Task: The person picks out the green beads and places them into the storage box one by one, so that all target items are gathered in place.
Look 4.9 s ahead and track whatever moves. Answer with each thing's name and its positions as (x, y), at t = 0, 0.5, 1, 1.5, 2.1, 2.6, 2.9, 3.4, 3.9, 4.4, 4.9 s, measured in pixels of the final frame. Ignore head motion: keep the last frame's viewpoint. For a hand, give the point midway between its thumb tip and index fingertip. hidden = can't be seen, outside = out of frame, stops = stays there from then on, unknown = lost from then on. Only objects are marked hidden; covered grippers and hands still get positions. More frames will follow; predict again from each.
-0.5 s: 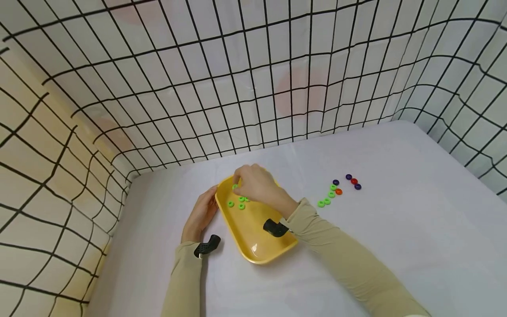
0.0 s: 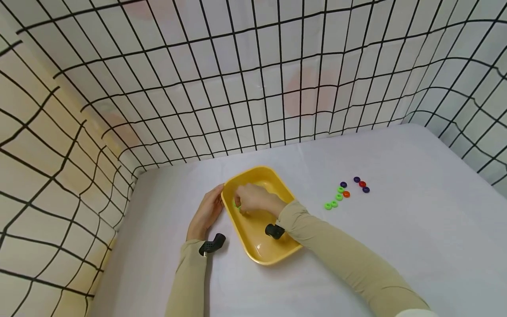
green ring bead: (341, 189) (341, 189) (341, 189) (341, 189) (341, 189) (342, 189) (341, 189) (340, 187) (337, 183) (321, 177) (289, 173)
right hand: (245, 209) (245, 213) (243, 214) (253, 196) (333, 185) (342, 189) (345, 189) (344, 188) (338, 185) (323, 178) (291, 173)

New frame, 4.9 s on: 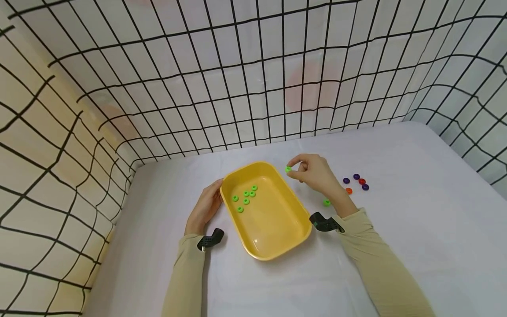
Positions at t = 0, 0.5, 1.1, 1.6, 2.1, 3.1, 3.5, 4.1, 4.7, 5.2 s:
green ring bead: (288, 169) (245, 179) (249, 191) (252, 201) stops
right hand: (291, 170) (250, 181) (257, 200) (258, 200) (256, 202) (315, 167) (342, 173) (341, 189) stops

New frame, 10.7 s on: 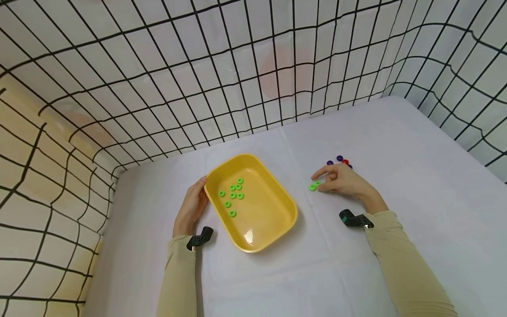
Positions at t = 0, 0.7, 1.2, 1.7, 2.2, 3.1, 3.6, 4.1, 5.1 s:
green ring bead: (318, 184) (317, 183) (317, 183) (298, 157) (231, 187) (233, 201) (237, 204) stops
right hand: (319, 184) (319, 184) (319, 184) (299, 161) (238, 187) (238, 205) (238, 171) (293, 171) (306, 183)

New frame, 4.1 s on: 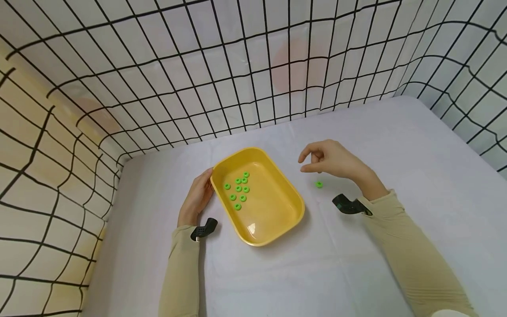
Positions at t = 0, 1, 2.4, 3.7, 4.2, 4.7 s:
green ring bead: (319, 184) (319, 184) (321, 181) (279, 153) (245, 175) hidden
right hand: (304, 167) (315, 180) (323, 184) (283, 155) (255, 174) unknown

